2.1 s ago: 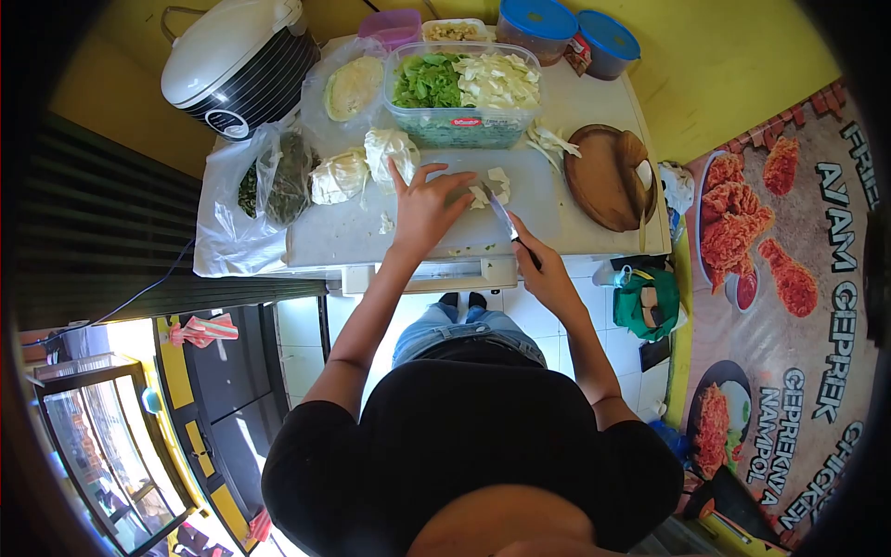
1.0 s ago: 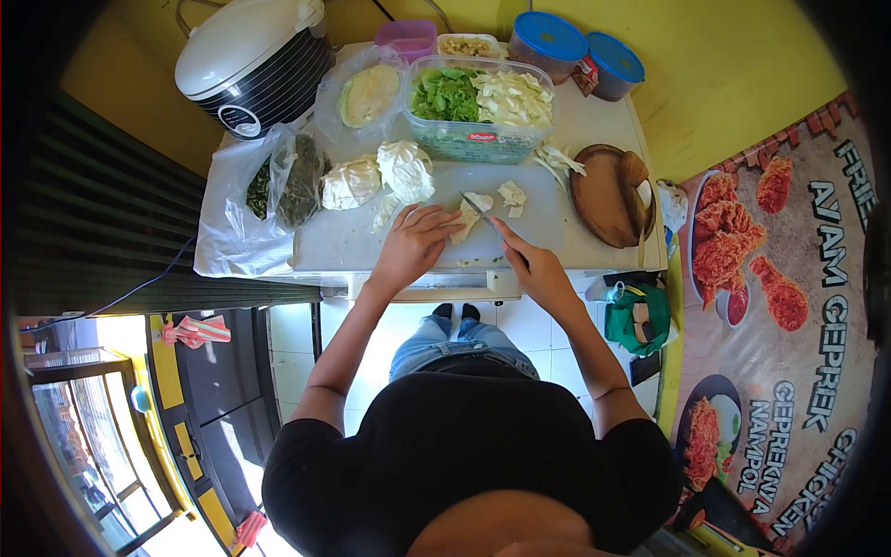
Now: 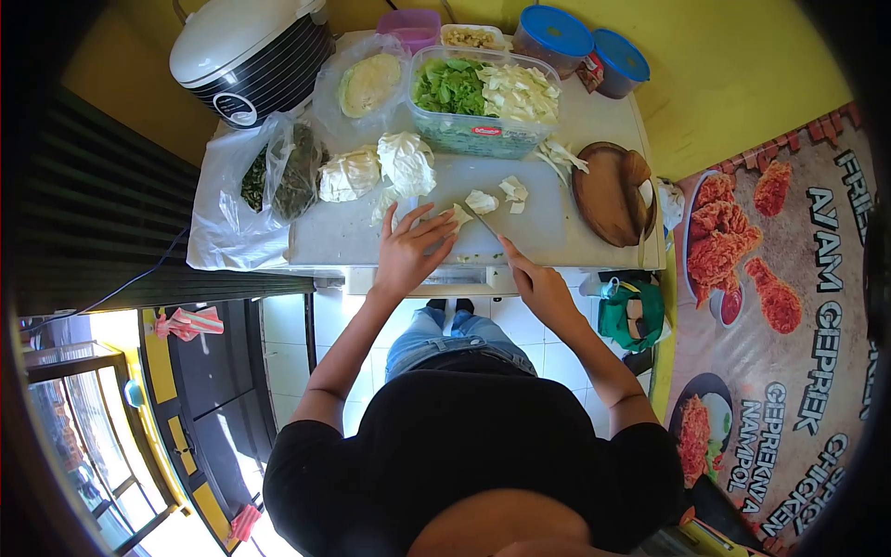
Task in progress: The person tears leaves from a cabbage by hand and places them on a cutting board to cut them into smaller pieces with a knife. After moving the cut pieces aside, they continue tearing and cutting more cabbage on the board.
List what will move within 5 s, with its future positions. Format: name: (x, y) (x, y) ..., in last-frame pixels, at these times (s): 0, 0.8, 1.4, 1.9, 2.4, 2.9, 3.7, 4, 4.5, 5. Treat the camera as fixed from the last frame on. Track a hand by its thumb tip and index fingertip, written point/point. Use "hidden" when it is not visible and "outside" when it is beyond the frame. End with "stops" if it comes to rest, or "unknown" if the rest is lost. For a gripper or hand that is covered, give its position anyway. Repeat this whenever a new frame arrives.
black-handled knife: (491, 233) (507, 223) (500, 216) (517, 231) (495, 227) (487, 217) (518, 238) (508, 230) (508, 229) (499, 221)
left hand: (449, 242)/(453, 227) (479, 235)/(486, 203) (471, 234)/(478, 207) (479, 217)/(473, 206) (470, 230)/(473, 208) (470, 231)/(474, 208) (479, 204)/(473, 199) stops
right hand: (511, 267)/(502, 234) (511, 253)/(513, 214) (501, 251)/(504, 210) (522, 257)/(521, 224) (501, 260)/(500, 217) (493, 254)/(493, 210) (521, 261)/(520, 227) (513, 256)/(512, 221) (513, 259)/(511, 224) (505, 254)/(503, 218)

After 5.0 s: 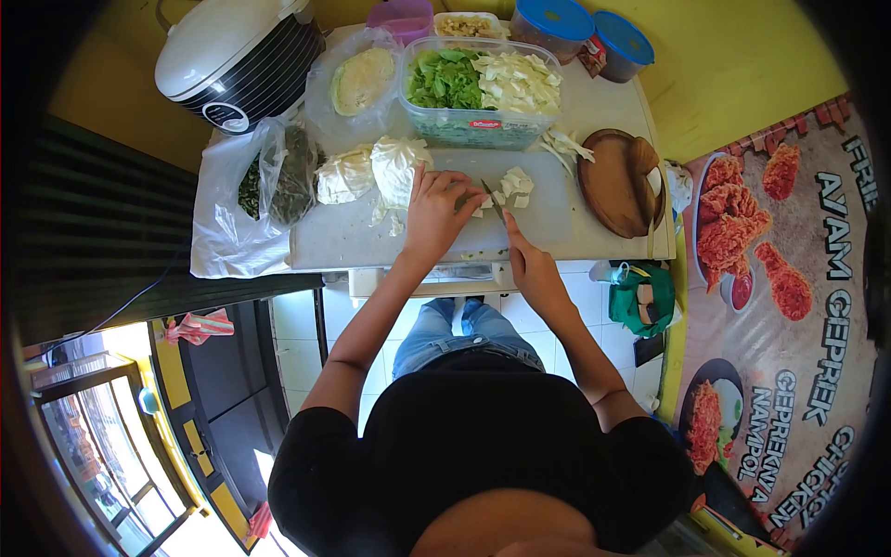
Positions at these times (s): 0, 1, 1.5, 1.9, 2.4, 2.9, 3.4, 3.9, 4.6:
black-handled knife: (503, 216) (487, 232) (517, 234) (557, 216) (561, 203) (555, 196) (555, 190) (555, 189) (551, 208)
handful of chopped cabbage: (515, 185) (515, 185) (515, 185) (514, 187) (523, 200) (541, 159) (517, 69) hidden hidden
left hand: (479, 200)/(473, 194) (462, 222)/(456, 213) (464, 208)/(466, 195) (490, 210)/(496, 191) (532, 215)/(528, 199) (556, 160)/(529, 171) (539, 41)/(525, 69) (499, 208)/(498, 200) (474, 62)/(481, 46)
right hand: (510, 249)/(507, 212) (497, 268)/(491, 229) (521, 260)/(518, 223) (557, 244)/(556, 212) (562, 225)/(559, 195) (558, 219)/(554, 188) (559, 216)/(553, 184) (558, 213)/(554, 182) (551, 232)/(546, 202)

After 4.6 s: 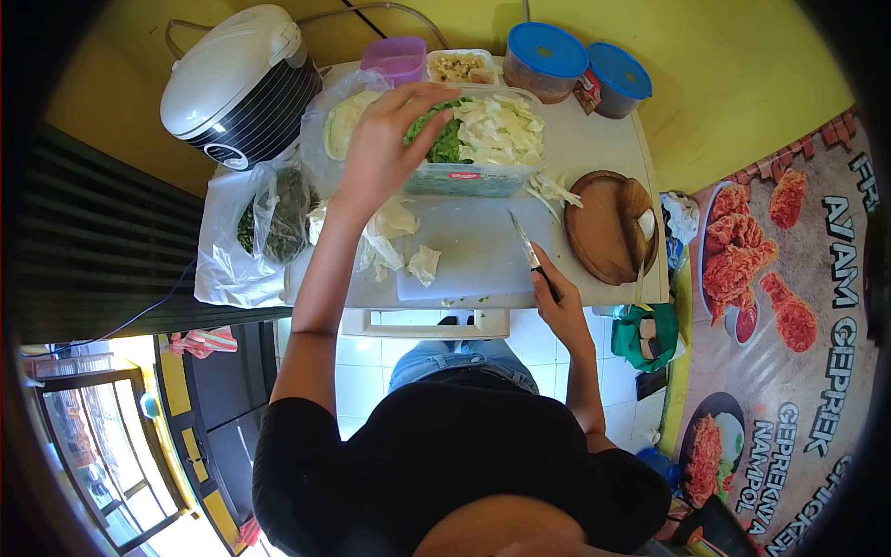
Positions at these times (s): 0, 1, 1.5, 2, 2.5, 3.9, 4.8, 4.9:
black-handled knife: (532, 256) (477, 267) (473, 261) (485, 280) (493, 274) (474, 279) (459, 279) (458, 278)
squarish cabbage leaf piece: (423, 265) (447, 249) (457, 243) (457, 245) (463, 238) (437, 257) stops
left hand: (444, 117)/(451, 99) (424, 250)/(431, 229) (444, 273)/(450, 255) (446, 272)/(450, 255) (456, 264)/(461, 241) (424, 275)/(429, 243) (432, 274)/(401, 231) (432, 274)/(400, 230)
right hand: (531, 281)/(528, 250) (485, 290)/(472, 259) (485, 291)/(476, 259) (501, 317)/(496, 280) (497, 297)/(498, 260) (483, 299)/(475, 264) (473, 307)/(463, 273) (470, 306)/(461, 273)

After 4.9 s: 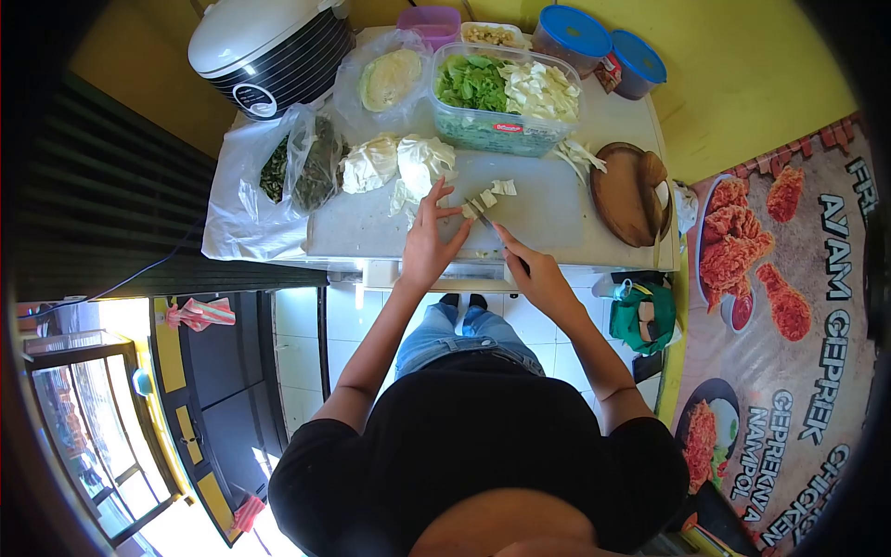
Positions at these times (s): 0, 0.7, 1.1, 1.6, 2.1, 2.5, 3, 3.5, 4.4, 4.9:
black-handled knife: (494, 228) (513, 232) (550, 207) (550, 206) (550, 208) (554, 209) (548, 207) (534, 214) (528, 224) (550, 219)
squarish cabbage leaf piece: (479, 203) (491, 198) (497, 198) (497, 209) (524, 131) hidden hidden hidden hidden hidden
long cabbage leaf strip: hidden hidden hidden hidden hidden hidden (409, 209) (409, 209) (367, 190) (484, 197)
left hand: (467, 224)/(441, 176) (471, 220)/(443, 173) (502, 224)/(508, 177) (494, 218)/(509, 205) (517, 140)/(530, 123) (542, 87)/(551, 74) (504, 90)/(511, 72) (403, 216)/(390, 200) (372, 194)/(360, 193) (485, 199)/(488, 188)
right hand: (506, 257)/(497, 224) (518, 255)/(511, 222) (552, 229)/(550, 199) (554, 227)/(551, 198) (552, 231)/(549, 203) (556, 232)/(554, 202) (550, 231)/(547, 202) (536, 236)/(532, 208) (531, 247)/(528, 216) (546, 235)/(549, 206)

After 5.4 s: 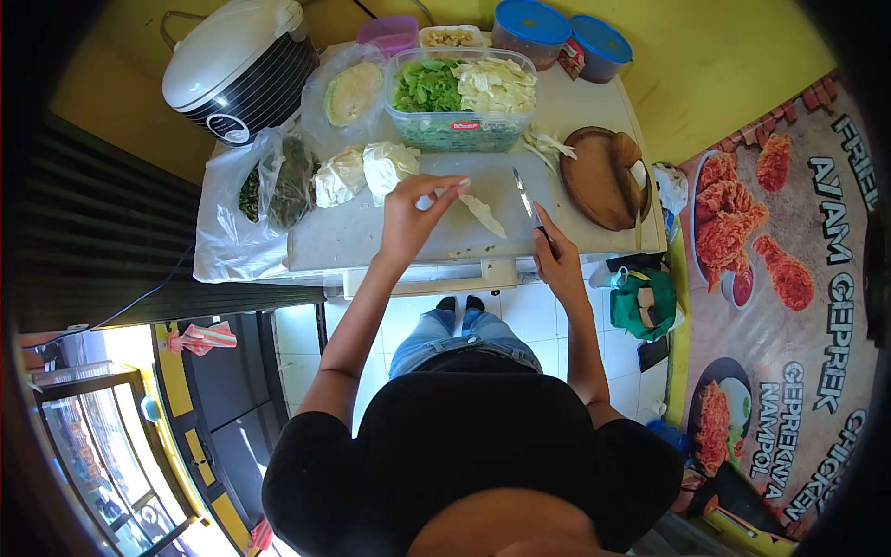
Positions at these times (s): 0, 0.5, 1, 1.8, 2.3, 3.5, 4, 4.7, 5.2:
black-handled knife: (535, 214) (528, 216) (521, 219) (509, 216) (514, 222) (492, 226) (496, 232) (478, 231) (481, 236)
long cabbage leaf strip: (482, 213) (482, 213) (485, 202) (484, 199) (482, 198) (476, 203) (475, 203) (475, 201) (488, 191)
left hand: (461, 193)/(462, 185) (476, 145)/(483, 127) (473, 207)/(465, 206) (461, 227)/(469, 213) (459, 226)/(466, 213) (457, 226)/(458, 204) (456, 227)/(457, 202) (453, 227)/(456, 200) (437, 206)/(434, 184)

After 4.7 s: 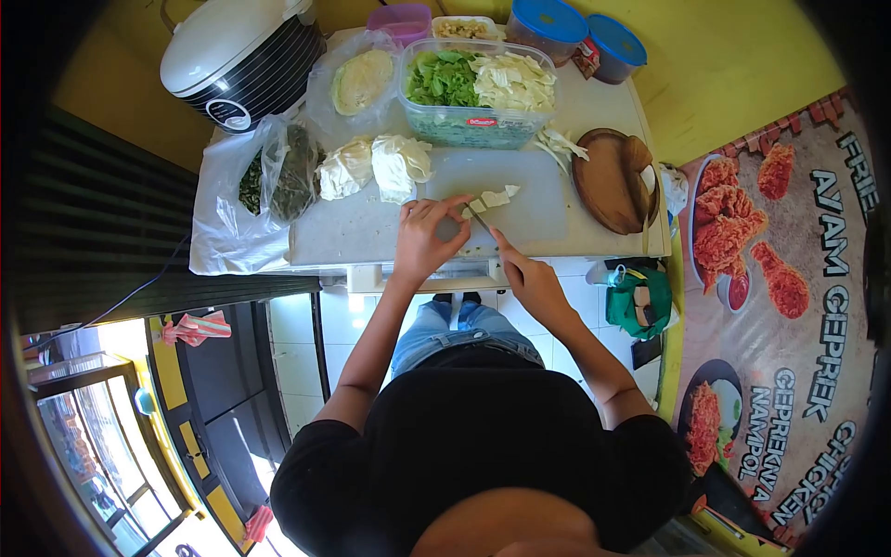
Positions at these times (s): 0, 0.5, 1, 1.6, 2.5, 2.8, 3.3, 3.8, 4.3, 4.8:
black-handled knife: (489, 230) (492, 236) (500, 223) (516, 207) (516, 218) (520, 219) (515, 215) (505, 214) (506, 229) (502, 228)
loose leafy cabbage chunk: (401, 166) (401, 166) (395, 163) (404, 149) (392, 184) stops
long cabbage leaf strip: (490, 201) (506, 193) stops
broad cabbage leaf: hidden hidden hidden (414, 140) (463, 190) (467, 189) (465, 192) (466, 191) (461, 194) (457, 194)
left hand: (464, 224)/(468, 198) (450, 204)/(448, 181) (403, 180)/(393, 134) (399, 161)/(418, 136) (458, 206)/(464, 185) (461, 203)/(465, 187) (466, 210)/(463, 191) (480, 211)/(462, 190) (460, 212)/(454, 187) (462, 215)/(453, 191)
right hand: (503, 262)/(493, 227) (506, 257)/(498, 223) (510, 246)/(502, 213) (525, 230)/(518, 199) (524, 238)/(518, 208) (522, 237)/(518, 206) (520, 237)/(518, 203) (509, 235)/(507, 201) (511, 244)/(505, 212) (507, 244)/(498, 211)

